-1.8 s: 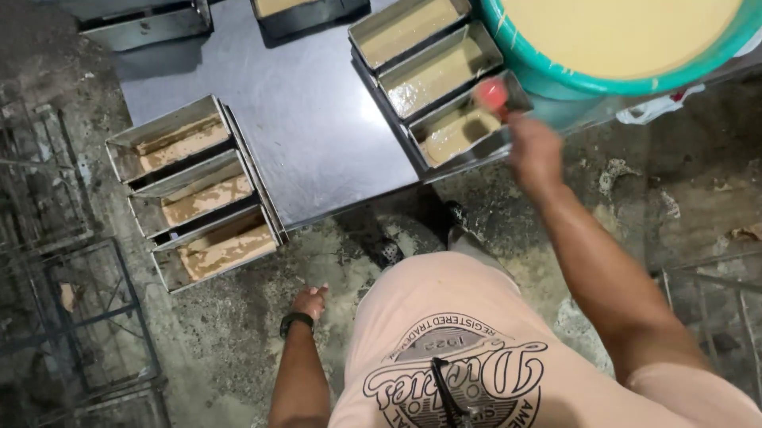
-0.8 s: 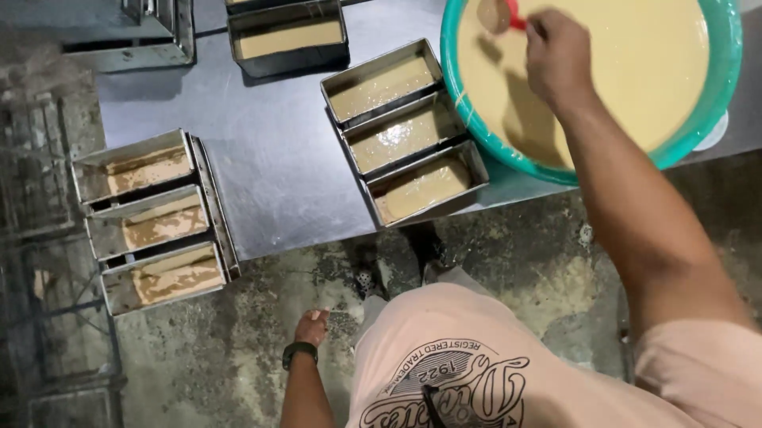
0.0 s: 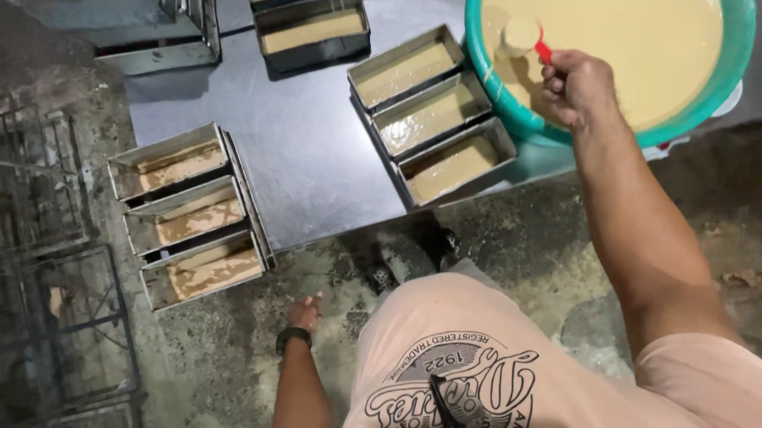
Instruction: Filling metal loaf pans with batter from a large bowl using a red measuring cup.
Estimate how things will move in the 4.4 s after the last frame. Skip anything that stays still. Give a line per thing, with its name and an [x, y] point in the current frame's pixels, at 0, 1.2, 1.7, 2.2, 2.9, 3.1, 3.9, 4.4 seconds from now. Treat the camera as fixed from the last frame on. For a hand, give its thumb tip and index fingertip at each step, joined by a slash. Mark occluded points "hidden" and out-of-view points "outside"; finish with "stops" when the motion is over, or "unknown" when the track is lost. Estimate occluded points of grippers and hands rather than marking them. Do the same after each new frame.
red measuring cup: [524, 34] [488, 125] [498, 23] [513, 38] [485, 141] [492, 138] [509, 14] [529, 27]
left hand: [321, 293]/[318, 309] [329, 293]/[320, 298] [345, 311]/[337, 317] [323, 297]/[318, 309] [315, 296]/[305, 301] [312, 293]/[306, 291] [349, 306]/[343, 312] [325, 291]/[322, 306]
right hand: [558, 55]/[551, 56] [525, 146]/[522, 157] [532, 38]/[525, 31] [550, 57]/[545, 59] [507, 179]/[500, 153] [513, 163]/[511, 149] [536, 24]/[536, 24] [563, 42]/[556, 46]

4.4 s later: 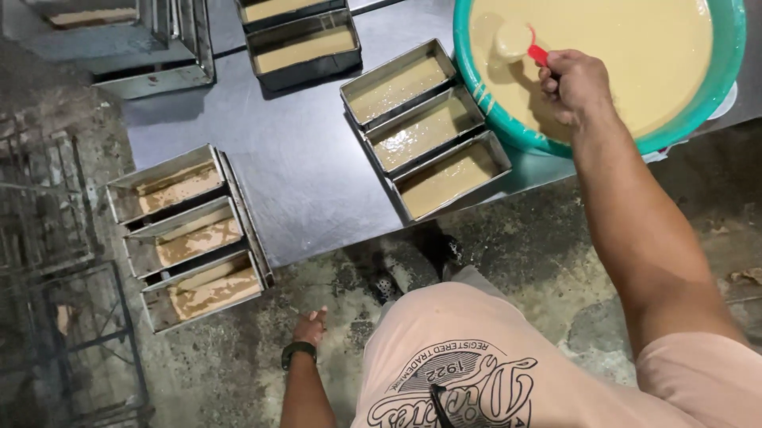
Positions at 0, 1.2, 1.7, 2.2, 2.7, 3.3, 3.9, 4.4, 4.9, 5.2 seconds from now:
red measuring cup: [516, 40] [462, 163] [497, 12] [497, 42] [514, 61] [470, 163] [500, 27] [487, 46] [509, 47] [458, 147]
left hand: [326, 305]/[324, 320] [329, 303]/[315, 304] [339, 323]/[338, 331] [338, 322]/[333, 331] [325, 308]/[320, 317] [315, 308]/[304, 307] [342, 319]/[329, 324] [346, 325]/[341, 330] [322, 320]/[309, 329] [315, 325]/[307, 329]
right hand: [551, 54]/[544, 58] [491, 183]/[486, 185] [526, 17]/[521, 17] [539, 54]/[534, 60] [555, 84]/[548, 90] [497, 200]/[488, 177] [544, 37]/[534, 51] [529, 50]/[522, 54] [546, 69]/[541, 73] [483, 183]/[476, 178]

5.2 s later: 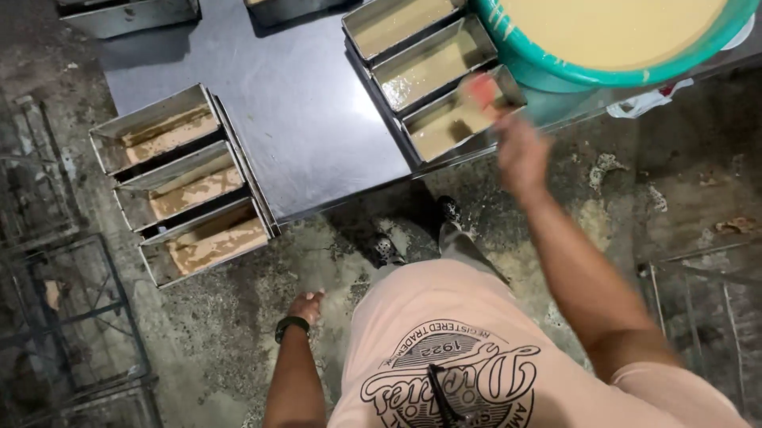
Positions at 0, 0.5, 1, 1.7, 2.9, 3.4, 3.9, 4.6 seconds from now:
red measuring cup: [480, 92] [463, 116] [585, 34] outside outside outside outside outside
three-compartment metal loaf pan: [433, 64] [433, 64] [461, 74] [489, 60] [443, 54] [418, 83] [343, 90] outside
left hand: [323, 290]/[315, 295] [367, 236]/[364, 220] [453, 73]/[503, 11] [490, 102]/[497, 44] [447, 104]/[386, 76] [370, 104]/[354, 126] [296, 119]/[284, 146] outside
right hand: [507, 131]/[499, 125] [487, 145]/[483, 129] [634, 60]/[625, 71] [698, 13]/[688, 16] [678, 8]/[676, 14] outside outside outside

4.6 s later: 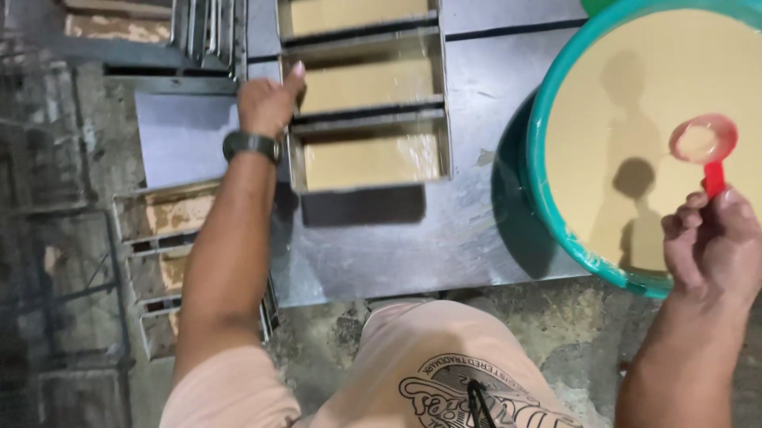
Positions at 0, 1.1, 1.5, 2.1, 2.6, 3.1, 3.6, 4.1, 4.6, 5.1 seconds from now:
red measuring cup: [704, 140] [674, 100] [664, 86] [571, 97] [601, 92] [647, 100] [482, 156] [504, 135] [697, 32] [642, 95]
three-compartment metal loaf pan: [363, 81] [381, 54] stops
three-compartment metal loaf pan: [161, 269] [203, 256] [218, 249] [323, 218] [417, 210] [464, 213] [478, 209] [479, 213] [490, 208] [502, 214]
left hand: [303, 70]/[287, 102] [139, 231]/[88, 233] [156, 262]/[147, 249] [275, 255]/[265, 240] [359, 231]/[349, 211] [406, 230]/[391, 205] [432, 229]/[415, 204] [429, 226]/[414, 202] [433, 227]/[418, 202] [444, 234]/[429, 209]

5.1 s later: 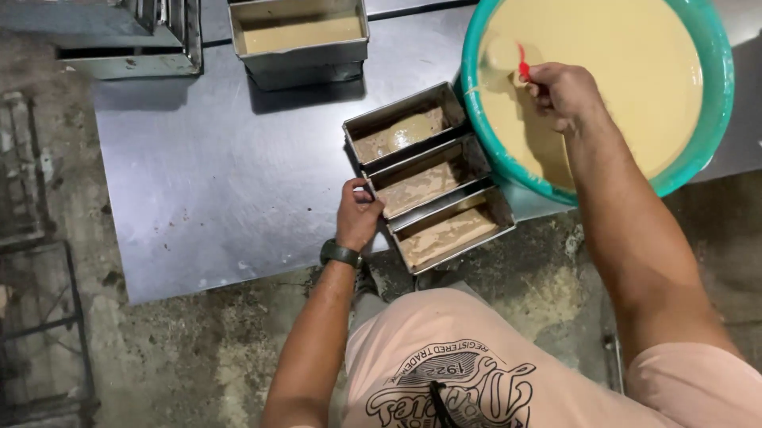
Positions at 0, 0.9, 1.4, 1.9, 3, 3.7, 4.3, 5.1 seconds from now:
red measuring cup: [507, 57] [396, 127] [465, 67] [512, 63] [439, 113] [551, 10] [529, 52] [407, 116]
three-compartment metal loaf pan: [429, 178] [429, 172] [426, 181] [441, 180] [441, 184] [451, 175] [453, 175] [440, 171]
left hand: [382, 202]/[365, 183] [387, 201]/[371, 183] [382, 205]/[363, 186] [393, 204]/[376, 185] [402, 203]/[384, 184] [403, 199]/[387, 179] [407, 197]/[389, 179] [399, 194]/[382, 176]
right hand: [533, 73]/[525, 80] [423, 161]/[416, 143] [504, 94]/[499, 92] [538, 70]/[536, 72] [459, 149]/[452, 126] [584, 36]/[577, 41] [562, 68]/[556, 72] [434, 153]/[426, 130]

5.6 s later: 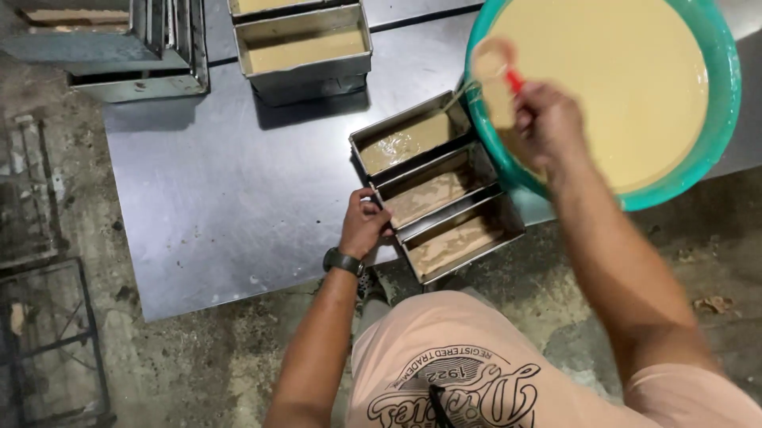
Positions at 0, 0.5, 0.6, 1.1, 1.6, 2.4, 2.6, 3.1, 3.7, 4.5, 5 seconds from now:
red measuring cup: [494, 59] [508, 65] [513, 62] [528, 53] [442, 132] [543, 14] [527, 53] [524, 55] [410, 137] [529, 8] [520, 42]
three-compartment metal loaf pan: [436, 188] [441, 189] [442, 191] [449, 183] [449, 195] [447, 184] [453, 184] [448, 182] [446, 182] [437, 180] [445, 179]
left hand: [389, 211]/[373, 192] [393, 212]/[377, 194] [395, 212]/[379, 194] [405, 207]/[387, 188] [409, 214]/[391, 197] [399, 208]/[382, 191] [403, 206]/[387, 189] [402, 206]/[385, 187] [405, 205]/[388, 191] [389, 202]/[373, 185] [398, 200]/[382, 183]
right hand: [528, 86]/[522, 91] [538, 73]/[532, 76] [546, 77]/[538, 80] [553, 84]/[546, 86] [463, 163]/[456, 147] [571, 38]/[563, 38] [552, 65]/[549, 65] [556, 81]/[552, 82] [441, 164]/[433, 149] [555, 34]/[548, 32] [554, 64]/[548, 65]

